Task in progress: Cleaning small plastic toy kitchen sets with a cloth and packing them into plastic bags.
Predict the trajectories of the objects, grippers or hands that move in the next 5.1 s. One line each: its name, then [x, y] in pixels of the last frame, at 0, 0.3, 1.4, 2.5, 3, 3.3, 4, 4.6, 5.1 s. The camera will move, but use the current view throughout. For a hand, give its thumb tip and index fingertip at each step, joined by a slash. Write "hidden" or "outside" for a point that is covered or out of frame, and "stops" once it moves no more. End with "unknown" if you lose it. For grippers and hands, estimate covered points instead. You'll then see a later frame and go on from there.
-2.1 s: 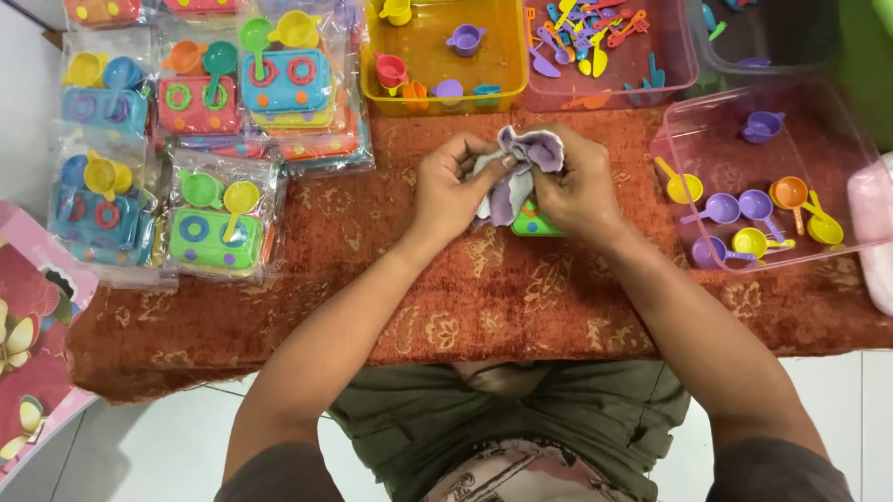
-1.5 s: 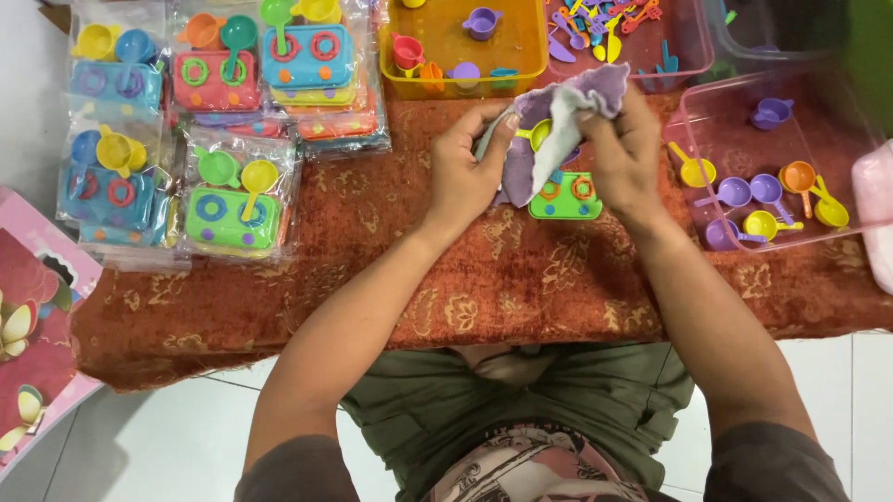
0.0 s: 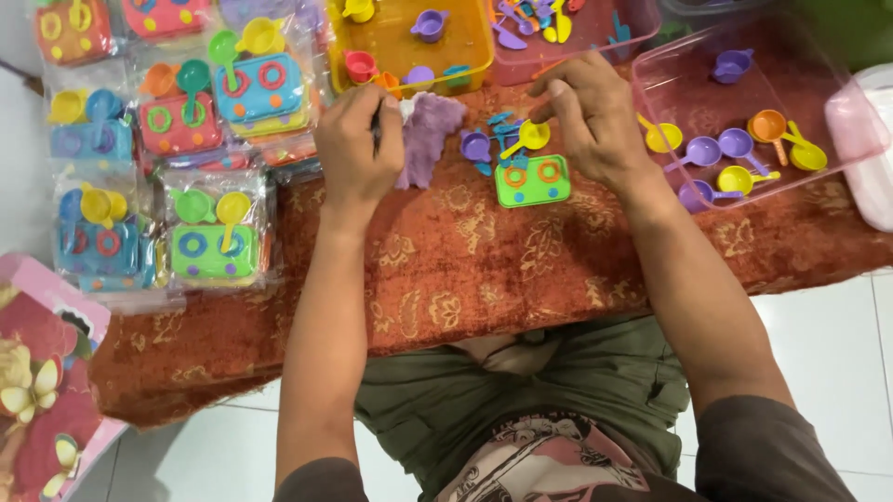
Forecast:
purple and white cloth: [426, 137] [415, 137] [386, 168] stops
green toy stove with orange burners: [533, 181] [533, 181] [533, 181] [533, 181] [530, 171] [548, 111] [489, 61] outside [525, 13]
clear plastic bag: hidden hidden outside [494, 166] [492, 166] [475, 153] [496, 174] [498, 168] [499, 183]
left hand: [389, 105]/[394, 110] [411, 123]/[424, 100] [398, 140]/[410, 140] [441, 109]/[451, 106] [437, 111]/[452, 102] [429, 114]/[442, 112] [473, 129]/[487, 128] [489, 148]/[499, 143] [496, 159]/[502, 147]
right hand: [556, 88]/[535, 95] [634, 80]/[618, 91] outside [554, 170]/[562, 157] [547, 191]/[565, 150] [578, 100]/[578, 88] [515, 47]/[521, 61] [598, 10]/outside [555, 38]/[544, 18]

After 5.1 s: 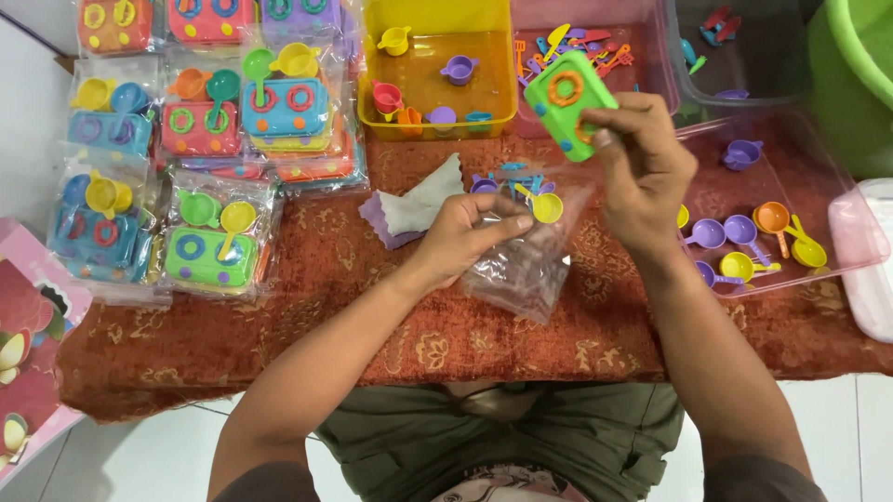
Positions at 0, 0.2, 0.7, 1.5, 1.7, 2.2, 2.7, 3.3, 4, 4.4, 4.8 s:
green toy stove with orange burners: [572, 106] [577, 136] [572, 166] [549, 154] [555, 165] [544, 158] [571, 172] [556, 146] [547, 168] [553, 172] [541, 177]
left hand: [523, 229]/[530, 218] [526, 231]/[532, 225] [532, 233]/[535, 225] [522, 229]/[530, 220] [523, 231]/[531, 221] [518, 225]/[526, 219] [515, 221]/[524, 212] [521, 229]/[531, 219] [508, 212]/[526, 205] [504, 206]/[523, 199] [496, 195]/[516, 193]
right hand: [598, 134]/[590, 117] [615, 145]/[610, 107] [598, 159]/[591, 136] [587, 164]/[591, 139] [591, 167]/[591, 143] [581, 173]/[586, 146] [608, 165]/[600, 147] [588, 168]/[602, 145] [593, 171]/[580, 148] [593, 171]/[578, 150] [557, 209]/[552, 156]

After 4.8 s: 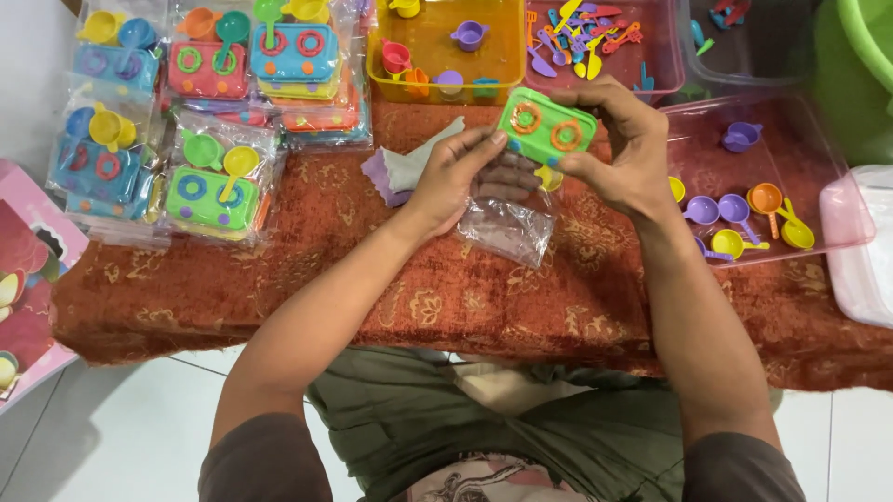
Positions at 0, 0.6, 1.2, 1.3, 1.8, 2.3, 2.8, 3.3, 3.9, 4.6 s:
green toy stove with orange burners: [547, 128] [548, 140] [534, 139] [532, 139] [523, 171] [519, 154] [511, 152] [498, 141] [508, 130] [535, 5]
clear plastic bag: [513, 199] [520, 197] [521, 188] [521, 188] [515, 195] [516, 179] [506, 169] [487, 161] [500, 147] [548, 9]
left hand: [502, 142]/[521, 145] [508, 147]/[528, 140] [498, 126]/[501, 95] [496, 125]/[500, 98] [491, 130]/[498, 123] [487, 122]/[491, 111] [494, 121]/[489, 95] [487, 122]/[482, 84] [498, 125]/[493, 114] [518, 96]/[534, 73]
right hand: [561, 154]/[560, 104] [558, 125]/[563, 115] [548, 136]/[564, 100] [550, 134]/[568, 105] [539, 130]/[557, 146] [533, 136]/[543, 139] [529, 140]/[529, 140] [517, 141]/[524, 127] [527, 112]/[538, 113] outside

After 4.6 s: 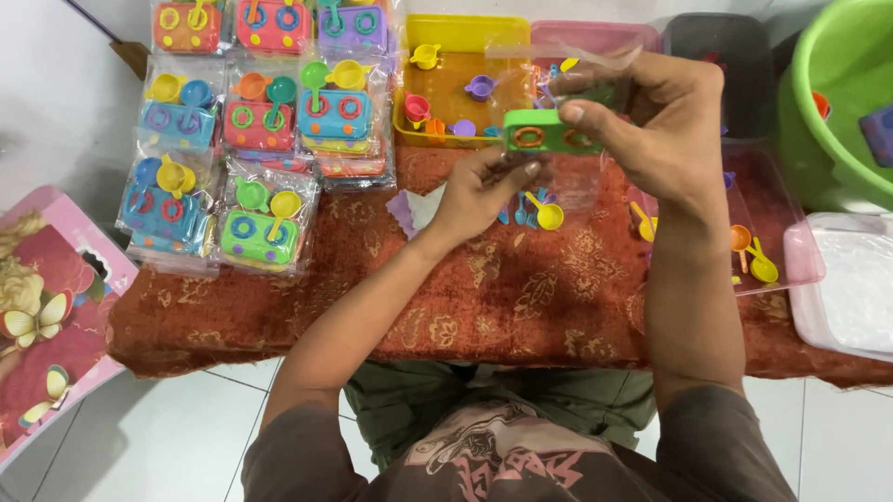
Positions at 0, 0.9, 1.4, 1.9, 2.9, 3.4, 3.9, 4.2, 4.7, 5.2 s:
yellow toy frying pan: [550, 216] [550, 216] [550, 216] [550, 216] [569, 230] [571, 222] stops
green toy stove with orange burners: [551, 132] [606, 113] [560, 168] [585, 167] [499, 226] [499, 225] [515, 214] [517, 221] stops
clear plastic bag: [558, 123] [639, 82] [611, 108] [606, 111] [478, 141] [487, 143] [521, 120] [536, 132] stops
bunch of small blue toy utensils: hidden [532, 176] [532, 176] [532, 176] [532, 176] [537, 168] [627, 7] [580, 17] [543, 59] [534, 96]
left hand: [532, 175]/[544, 156] [530, 200]/[541, 189] [532, 210]/[536, 191] [572, 228]/[527, 136] [488, 201]/[501, 179] [493, 196]/[506, 174] [521, 174]/[539, 158] [523, 191]/[543, 172] [520, 190]/[541, 163] [518, 192]/[538, 161]
right hand: [565, 117]/[571, 83] [656, 65]/[664, 63] [650, 69]/[656, 67] [605, 84]/[619, 80] [577, 213]/[576, 214] [540, 167]/[539, 161] [649, 26]/outside [599, 31]/outside [567, 72]/[569, 46] [560, 56]/outside

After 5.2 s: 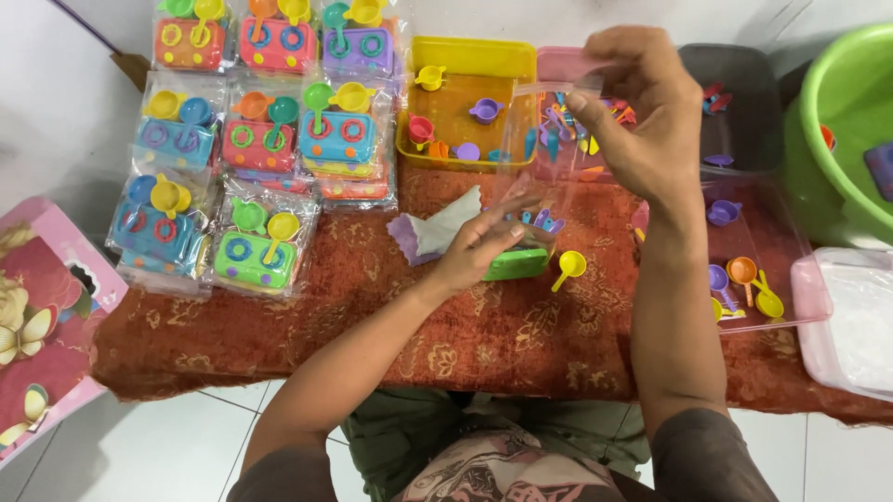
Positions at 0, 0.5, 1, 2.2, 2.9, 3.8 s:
green toy stove with orange burners: [515, 264] [515, 265] [522, 254] [515, 219] [510, 233] [510, 232]
clear plastic bag: [541, 174] [538, 174] [564, 168] [552, 166] [507, 166] [501, 177]
bunch of small blue toy utensils: [541, 144] [527, 206] [542, 209] [521, 210] [516, 226] [512, 238]
left hand: [521, 233]/[541, 201] [532, 227]/[541, 205] [513, 251]/[527, 227] [516, 222]/[533, 200] [504, 226]/[506, 240] [494, 217]/[503, 224]
right hand: [569, 105]/[594, 50] [537, 190]/[539, 177] [555, 186]/[558, 171] [600, 172]/[563, 165] [520, 222]/[529, 209] [526, 222]/[525, 211]

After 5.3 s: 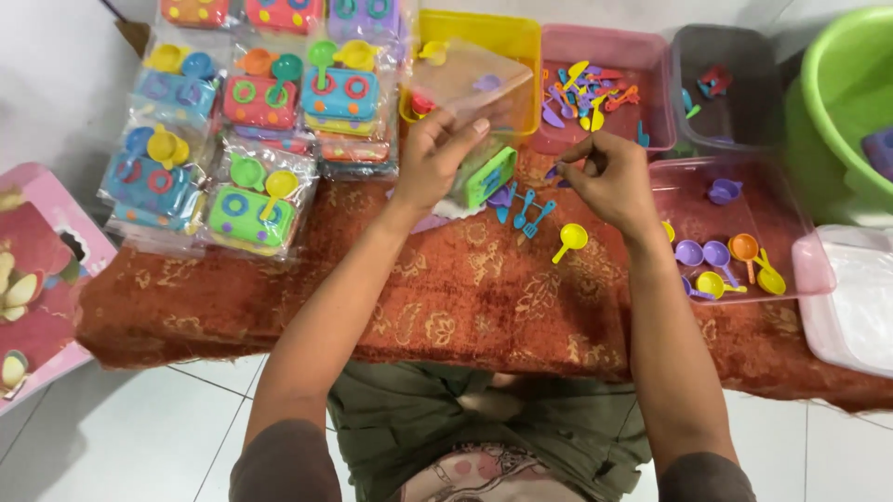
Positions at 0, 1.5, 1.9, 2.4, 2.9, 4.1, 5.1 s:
green toy stove with orange burners: [490, 177] [537, 157] [543, 187] [543, 189] [551, 188] [573, 154] [555, 171]
clear plastic bag: [470, 109] [578, 83] [569, 122] [570, 127] [583, 118] [602, 74] [590, 71]
bunch of small blue toy utensils: [491, 181] hidden [544, 192] [541, 192] [549, 193] hidden [553, 176]
pair of purple toy utensils: [557, 174] outside outside [621, 23] [619, 29] [589, 8] outside
left hand: [491, 124]/[476, 141] [573, 32]/[592, 27] [606, 68]/[627, 55] [601, 81]/[618, 77] [596, 77]/[617, 64] [587, 25]/outside [535, 181]/[542, 160]
right hand: [563, 172]/[567, 159] outside [656, 44]/outside [643, 45]/[636, 21] [640, 48]/[644, 15] [603, 36]/outside [609, 8]/outside

